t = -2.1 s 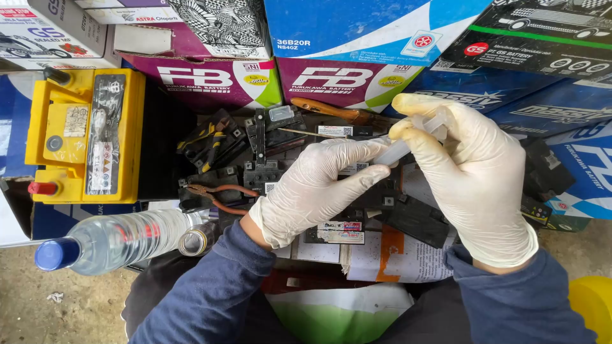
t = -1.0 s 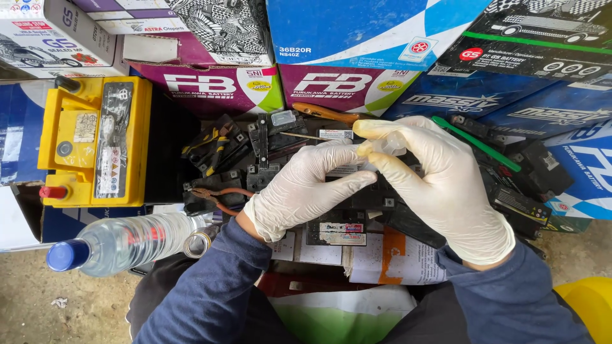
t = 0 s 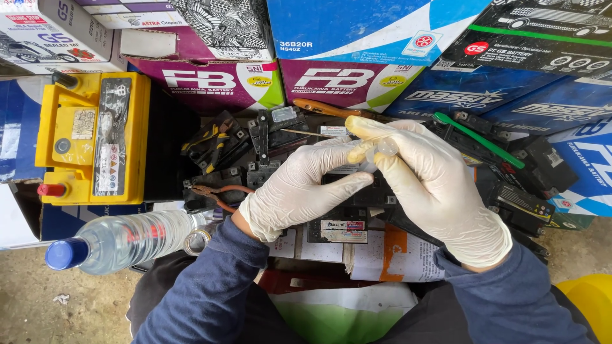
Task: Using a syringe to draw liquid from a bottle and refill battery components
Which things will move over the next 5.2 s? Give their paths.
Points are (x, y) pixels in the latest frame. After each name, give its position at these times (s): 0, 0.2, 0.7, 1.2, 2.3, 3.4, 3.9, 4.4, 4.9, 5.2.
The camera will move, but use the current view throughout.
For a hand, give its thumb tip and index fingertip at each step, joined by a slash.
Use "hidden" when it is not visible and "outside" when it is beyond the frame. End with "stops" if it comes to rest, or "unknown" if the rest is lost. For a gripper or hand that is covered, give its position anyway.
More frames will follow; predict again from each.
clear plastic syringe: (375, 155) (377, 153) (377, 151) (381, 142) (384, 143) (406, 145) (416, 147) (399, 140) (473, 115) (465, 128)
left hand: (370, 180)/(381, 161) (369, 177)/(383, 156) (372, 171)/(385, 153) (373, 169)/(384, 150) (375, 171)/(392, 143) (383, 178)/(398, 158) (386, 182)/(399, 160) (378, 176)/(390, 161) (328, 153)/(338, 112) (312, 221)/(323, 231)
right hand: (379, 153)/(357, 127) (381, 149)/(366, 120) (382, 138)/(366, 124) (385, 127)/(368, 114) (401, 116)/(382, 107) (448, 98)/(420, 84) (479, 98)/(450, 73) (398, 167)/(392, 158) (459, 117)/(452, 90) (441, 132)/(444, 108)

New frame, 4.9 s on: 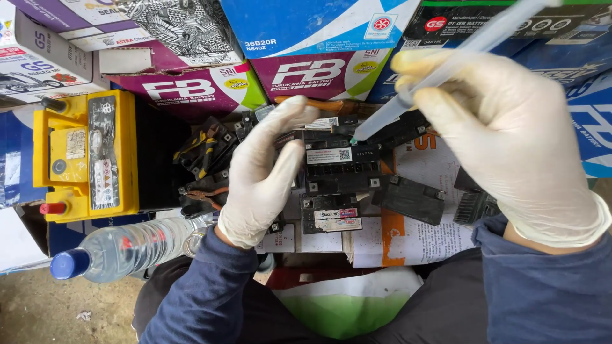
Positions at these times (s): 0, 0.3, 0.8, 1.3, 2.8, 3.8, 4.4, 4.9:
clear plastic syringe: (421, 88) (416, 101) (281, 266) (226, 302) (212, 265) (362, 126) (355, 126) (340, 148)
left hand: (299, 143)/(302, 102) (290, 209)/(299, 216) (241, 269)/(261, 242) (211, 283)/(243, 264) (188, 266)/(217, 247) (357, 156)/(363, 130) (351, 158)/(359, 140) (343, 172)/(354, 145)
right hand: (408, 91)/(399, 66) (394, 108)/(394, 85) (284, 282)/(269, 255) outside/(214, 278) (231, 301)/(217, 244) (347, 125)/(348, 107) (338, 131)/(339, 104) (326, 167)/(313, 133)

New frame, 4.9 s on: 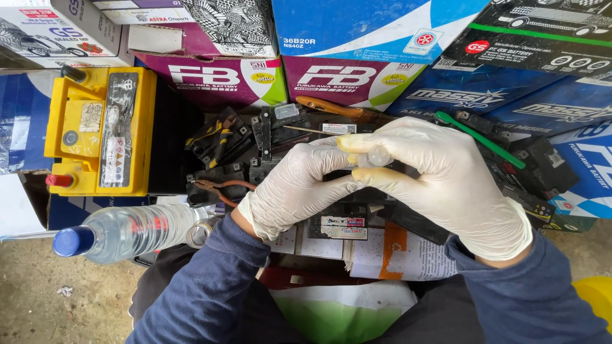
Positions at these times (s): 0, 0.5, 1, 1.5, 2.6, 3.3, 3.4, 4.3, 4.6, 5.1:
clear plastic syringe: (371, 159) (364, 164) (368, 177) (392, 179) (388, 187) (396, 173) (394, 174) (386, 152) (386, 145) (381, 138)
left hand: (369, 183)/(383, 157) (365, 185)/(380, 158) (365, 191)/(382, 173) (376, 191)/(392, 171) (367, 193)/(389, 176) (373, 186)/(390, 172) (373, 186)/(392, 174) (377, 171)/(388, 154) (379, 167)/(392, 154) (377, 161)/(385, 156)
right hand: (354, 176)/(348, 141) (351, 177)/(339, 149) (359, 183)/(340, 162) (396, 181)/(373, 163) (392, 190)/(373, 169) (398, 178)/(381, 150) (399, 176)/(378, 151) (395, 140)/(384, 117) (397, 132)/(379, 111) (389, 117)/(373, 104)

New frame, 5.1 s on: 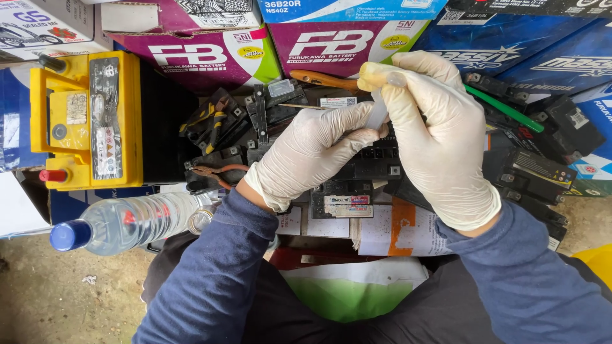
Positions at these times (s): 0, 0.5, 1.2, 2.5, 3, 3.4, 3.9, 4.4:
left hand: (378, 133)/(387, 126) (377, 134)/(390, 115) (375, 144)/(386, 119) (372, 135)/(382, 115) (373, 133)/(383, 121) (375, 138)/(383, 123) (375, 143)/(386, 120) (374, 142)/(388, 117)
right hand: (389, 81)/(371, 68) (395, 78)/(378, 65) (384, 89)/(366, 78) (379, 61)/(359, 59) (387, 56)/(364, 53) (403, 47)/(377, 50) (395, 54)/(372, 53) (402, 49)/(379, 47)

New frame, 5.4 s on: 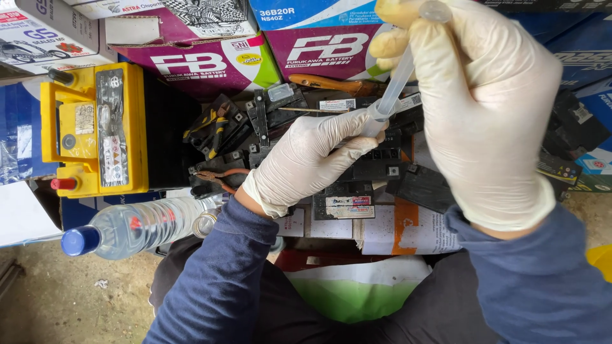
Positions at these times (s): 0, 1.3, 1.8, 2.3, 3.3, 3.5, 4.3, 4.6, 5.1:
clear plastic syringe: (394, 91) (460, 127) (260, 265) (236, 283) (233, 257) (234, 249) (412, 118) (403, 102) (389, 92)
left hand: (372, 145)/(384, 121) (327, 222)/(337, 206) (234, 258)/(256, 241) (220, 259)/(248, 247) (226, 246)/(252, 232) (228, 245)/(258, 230) (348, 198)/(347, 174) (392, 145)/(380, 90) (381, 137)/(376, 94)
right hand: (421, 17)/(392, 5) (501, 122)/(512, 69) (282, 322)/(269, 233) outside/(234, 267) (239, 293)/(237, 251) (251, 273)/(246, 247) (415, 107)/(425, 109) (397, 103)/(408, 88) (391, 98)/(390, 53)

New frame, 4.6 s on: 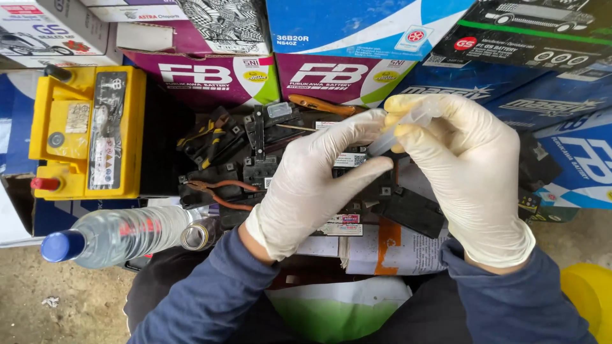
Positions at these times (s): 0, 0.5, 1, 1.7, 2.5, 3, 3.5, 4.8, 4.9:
clear plastic syringe: (402, 128) (388, 119) (382, 121) (363, 145) (365, 156) (362, 160) (363, 161) (363, 137) (364, 135)
left hand: (389, 166)/(382, 116) (378, 158)/(375, 119) (373, 159)/(371, 121) (364, 171)/(371, 139) (364, 175)/(371, 156) (364, 180)/(373, 149) (366, 179)/(375, 151) (362, 163)/(370, 134) (363, 163)/(371, 136)
right hand: (397, 129)/(407, 117) (390, 124)/(391, 86) (382, 128)/(383, 90) (363, 151)/(359, 127) (363, 153)/(346, 140) (363, 156)/(346, 146) (364, 157)/(347, 146) (371, 123)/(353, 111) (369, 123)/(355, 106)

